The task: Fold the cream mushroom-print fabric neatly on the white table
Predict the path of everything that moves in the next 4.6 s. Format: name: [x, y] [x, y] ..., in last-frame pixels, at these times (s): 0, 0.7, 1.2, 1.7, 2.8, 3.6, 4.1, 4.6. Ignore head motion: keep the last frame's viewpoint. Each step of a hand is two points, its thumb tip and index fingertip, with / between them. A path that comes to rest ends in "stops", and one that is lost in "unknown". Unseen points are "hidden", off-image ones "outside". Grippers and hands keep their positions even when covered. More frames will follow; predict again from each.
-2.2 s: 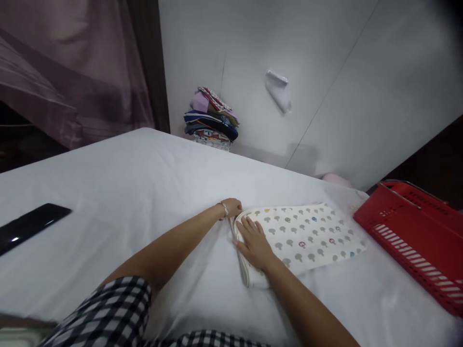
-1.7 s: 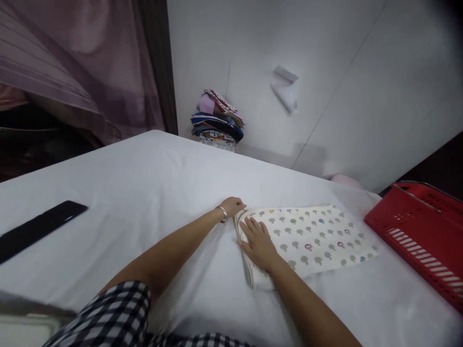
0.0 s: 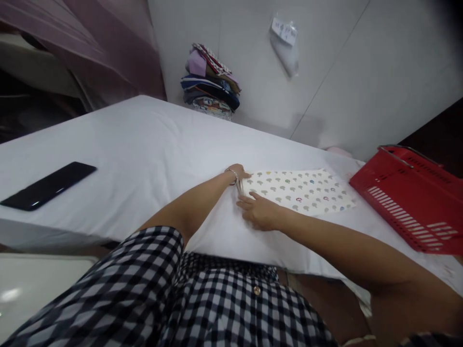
left hand: [253, 178]/[243, 175] [251, 179]/[243, 175] [250, 178]/[245, 175] [247, 178]/[244, 176] [243, 179]/[239, 173] [259, 186]/[260, 174] [259, 187]/[258, 175] [271, 209]/[273, 194]
right hand: [251, 223]/[246, 223] [251, 219]/[250, 216] [248, 228]/[248, 227] [245, 229]/[244, 228] [246, 227]/[245, 225] [254, 211]/[256, 196] [289, 197]/[294, 189] [303, 193]/[308, 187]

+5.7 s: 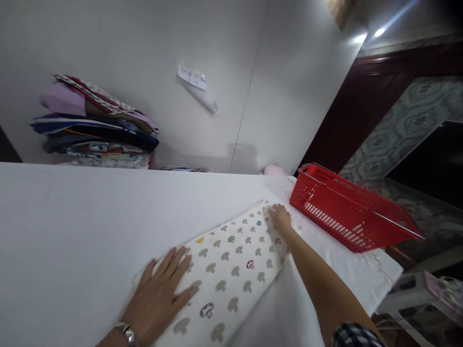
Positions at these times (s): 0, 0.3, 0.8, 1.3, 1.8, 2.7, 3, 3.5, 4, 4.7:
right hand: [271, 211]/[273, 207] [277, 210]/[281, 209] [267, 202]/[266, 203] [264, 201]/[264, 203] [267, 198]/[267, 200] [259, 204]/[259, 198] [246, 217]/[249, 208] [250, 213]/[248, 216] stops

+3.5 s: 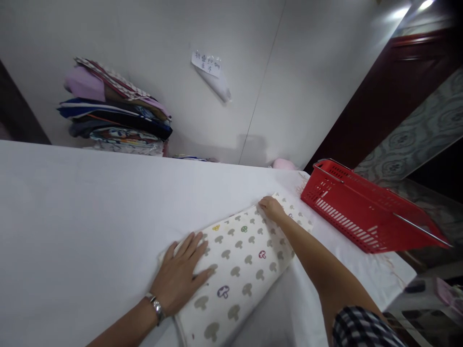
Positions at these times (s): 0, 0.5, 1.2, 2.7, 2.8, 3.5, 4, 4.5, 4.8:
cream mushroom-print fabric: [250, 248] [250, 248] [250, 248] [250, 249] [250, 248] [250, 247] [251, 250] [256, 258] [259, 262]
left hand: [208, 270]/[209, 243] [208, 271]/[209, 243] [208, 270]/[210, 243] [208, 272]/[210, 243] [207, 273]/[210, 243] [210, 270]/[210, 242] [212, 271]/[210, 243] [192, 257]/[187, 235] [182, 255]/[172, 241]
right hand: [261, 205]/[259, 208] [260, 202]/[258, 205] [262, 204]/[258, 205] [273, 199]/[272, 198] [272, 199]/[272, 197] [269, 205]/[271, 198] [247, 228]/[248, 216] [240, 256]/[237, 241] outside/[214, 315]

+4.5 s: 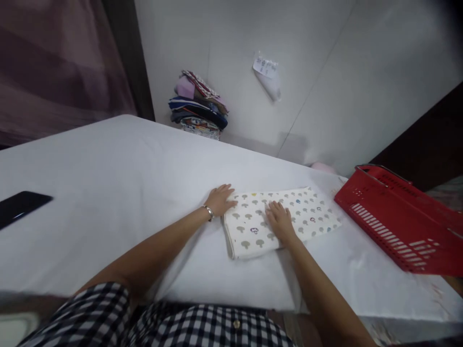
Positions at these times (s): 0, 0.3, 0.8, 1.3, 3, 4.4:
cream mushroom-print fabric: [280, 219] [282, 219] [283, 216] [243, 205] [241, 206] [238, 211]
left hand: [236, 202]/[234, 191] [231, 199]/[224, 192] [234, 193]/[229, 189] [198, 177]/[189, 173] [218, 190]/[212, 179] unknown
right hand: [268, 214]/[267, 206] [248, 259]/[246, 235] [249, 249]/[241, 234] [194, 244]/[187, 229] [290, 189]/[294, 188] [289, 186]/[289, 188]

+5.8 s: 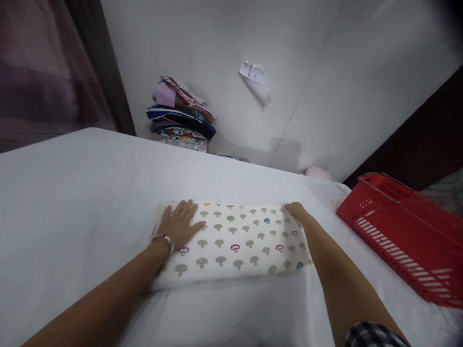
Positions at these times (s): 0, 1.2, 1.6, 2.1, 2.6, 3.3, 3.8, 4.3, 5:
cream mushroom-print fabric: [233, 240] [241, 240] [244, 241] [244, 242] [244, 253] [245, 249] [238, 240] stops
left hand: [202, 222]/[197, 206] [205, 225]/[202, 207] [197, 214]/[196, 203] [176, 238]/[178, 224] [154, 289]/[140, 280] [152, 265]/[147, 253] [189, 237]/[183, 220] [192, 233]/[183, 218] [203, 216]/[194, 201]
right hand: [285, 205]/[286, 208] [279, 208]/[281, 200] [264, 222]/[263, 212] [263, 222]/[263, 213] [221, 286]/[218, 259] [222, 283]/[218, 258] [273, 251]/[272, 234] [293, 243]/[293, 232] [253, 219]/[257, 207]

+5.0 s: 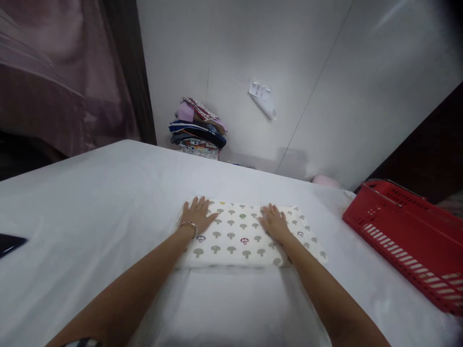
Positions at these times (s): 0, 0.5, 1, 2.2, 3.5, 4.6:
cream mushroom-print fabric: [246, 233] [246, 233] [246, 233] [244, 244] stops
right hand: [261, 219]/[264, 208] [251, 217]/[254, 207] [258, 242]/[255, 230] [305, 288]/[290, 268] [202, 206]/[197, 200] [201, 204]/[198, 204]

